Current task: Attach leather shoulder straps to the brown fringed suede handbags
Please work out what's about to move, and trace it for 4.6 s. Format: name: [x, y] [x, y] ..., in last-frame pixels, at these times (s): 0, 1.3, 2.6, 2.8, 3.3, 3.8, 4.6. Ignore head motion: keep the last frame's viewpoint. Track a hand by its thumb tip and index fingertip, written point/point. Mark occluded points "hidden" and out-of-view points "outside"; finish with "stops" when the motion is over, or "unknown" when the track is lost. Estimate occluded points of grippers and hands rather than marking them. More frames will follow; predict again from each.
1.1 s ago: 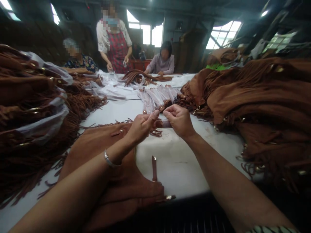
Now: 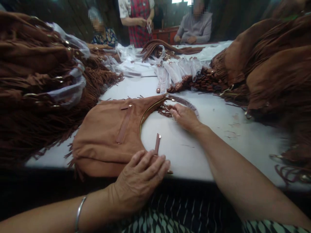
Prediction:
brown fringed suede handbag: [114, 137] [121, 109] [121, 111] [120, 111] [121, 114] [119, 114] [118, 113]
plastic-wrapped leather shoulder strap: [187, 105] [170, 96] [174, 100] [175, 101] [177, 101] [180, 102] [177, 109]
left hand: [160, 178]/[169, 164] [164, 119]/[160, 118] [165, 125]/[161, 123] [165, 122]/[160, 121] [169, 122]/[162, 121] [165, 124]/[160, 124] [164, 129]/[160, 128]
right hand: [171, 110]/[172, 111] [164, 106]/[167, 114] [169, 110]/[171, 117] [167, 114]/[169, 118] [167, 114]/[169, 119] [172, 117]/[175, 126] [170, 130]/[179, 139]

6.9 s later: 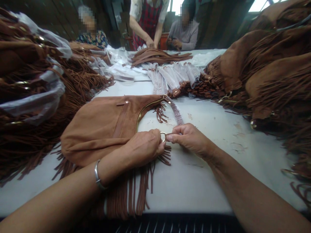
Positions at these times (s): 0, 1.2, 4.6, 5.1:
left hand: [164, 143]/[157, 141] [172, 166]/[163, 154] unknown
right hand: [166, 138]/[175, 141] [176, 154]/[178, 154] unknown

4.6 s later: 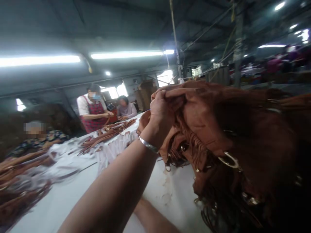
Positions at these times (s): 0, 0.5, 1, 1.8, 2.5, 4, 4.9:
brown fringed suede handbag: [219, 126] [93, 216] outside [43, 227] [47, 219] outside outside
plastic-wrapped leather shoulder strap: hidden hidden hidden hidden [109, 154] [75, 207] [118, 202]

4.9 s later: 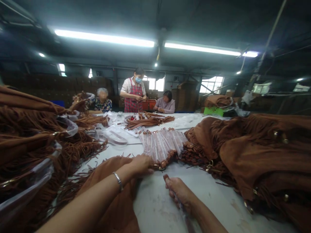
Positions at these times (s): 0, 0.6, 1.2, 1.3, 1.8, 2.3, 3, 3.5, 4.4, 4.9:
brown fringed suede handbag: [109, 197] [117, 185] outside outside outside outside outside outside outside outside
plastic-wrapped leather shoulder strap: [184, 212] [177, 201] outside outside outside outside outside outside outside outside
left hand: [152, 174]/[151, 168] [147, 182]/[152, 175] [166, 193]/[166, 175] [166, 192]/[169, 183] [163, 191]/[159, 190] [162, 193]/[161, 186] [162, 191]/[158, 188] [162, 195]/[161, 188] [160, 192]/[158, 187] [159, 194]/[157, 188]
right hand: [165, 177]/[167, 187] [167, 174]/[166, 182] [173, 171]/[173, 177] [175, 171]/[175, 177] [167, 174]/[169, 182] [162, 179]/[165, 186] [167, 189]/[171, 202] [168, 199]/[171, 211] [165, 191]/[170, 201] [163, 191]/[173, 196]

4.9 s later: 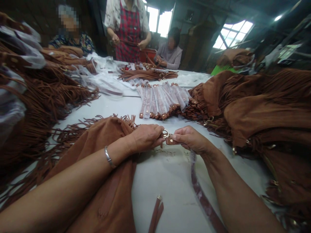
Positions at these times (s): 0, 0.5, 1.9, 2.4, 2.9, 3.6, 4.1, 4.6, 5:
brown fringed suede handbag: [101, 170] [100, 170] [103, 162] [103, 164] [102, 164] [102, 165] stops
left hand: [164, 138]/[161, 134] [163, 139]/[161, 135] [164, 137]/[162, 136] [163, 139]/[162, 133] [164, 138]/[163, 133] [163, 137]/[160, 134] [166, 141]/[159, 139] [165, 144]/[160, 142] [165, 145]/[159, 145]
right hand: [171, 135]/[179, 141] [169, 135]/[178, 141] [171, 140]/[171, 148] [172, 142]/[172, 150] [169, 140]/[172, 148] [168, 135]/[172, 143] [170, 138]/[176, 146] stops

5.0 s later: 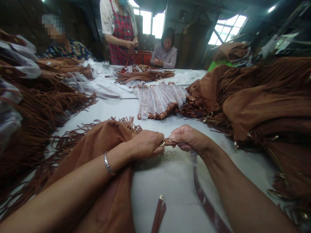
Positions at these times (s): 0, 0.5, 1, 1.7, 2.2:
brown fringed suede handbag: [99, 171] [99, 174] [81, 207] [80, 211] [77, 213]
plastic-wrapped leather shoulder strap: [199, 189] [204, 190] outside outside [222, 180]
left hand: [163, 145]/[158, 145] [170, 144]/[158, 144] [168, 156]/[161, 153] [163, 155]/[156, 155] [170, 173]/[165, 166]
right hand: [169, 138]/[173, 145] [172, 135]/[175, 142] [175, 157]/[187, 164] [166, 150]/[174, 156] [165, 157]/[175, 157]

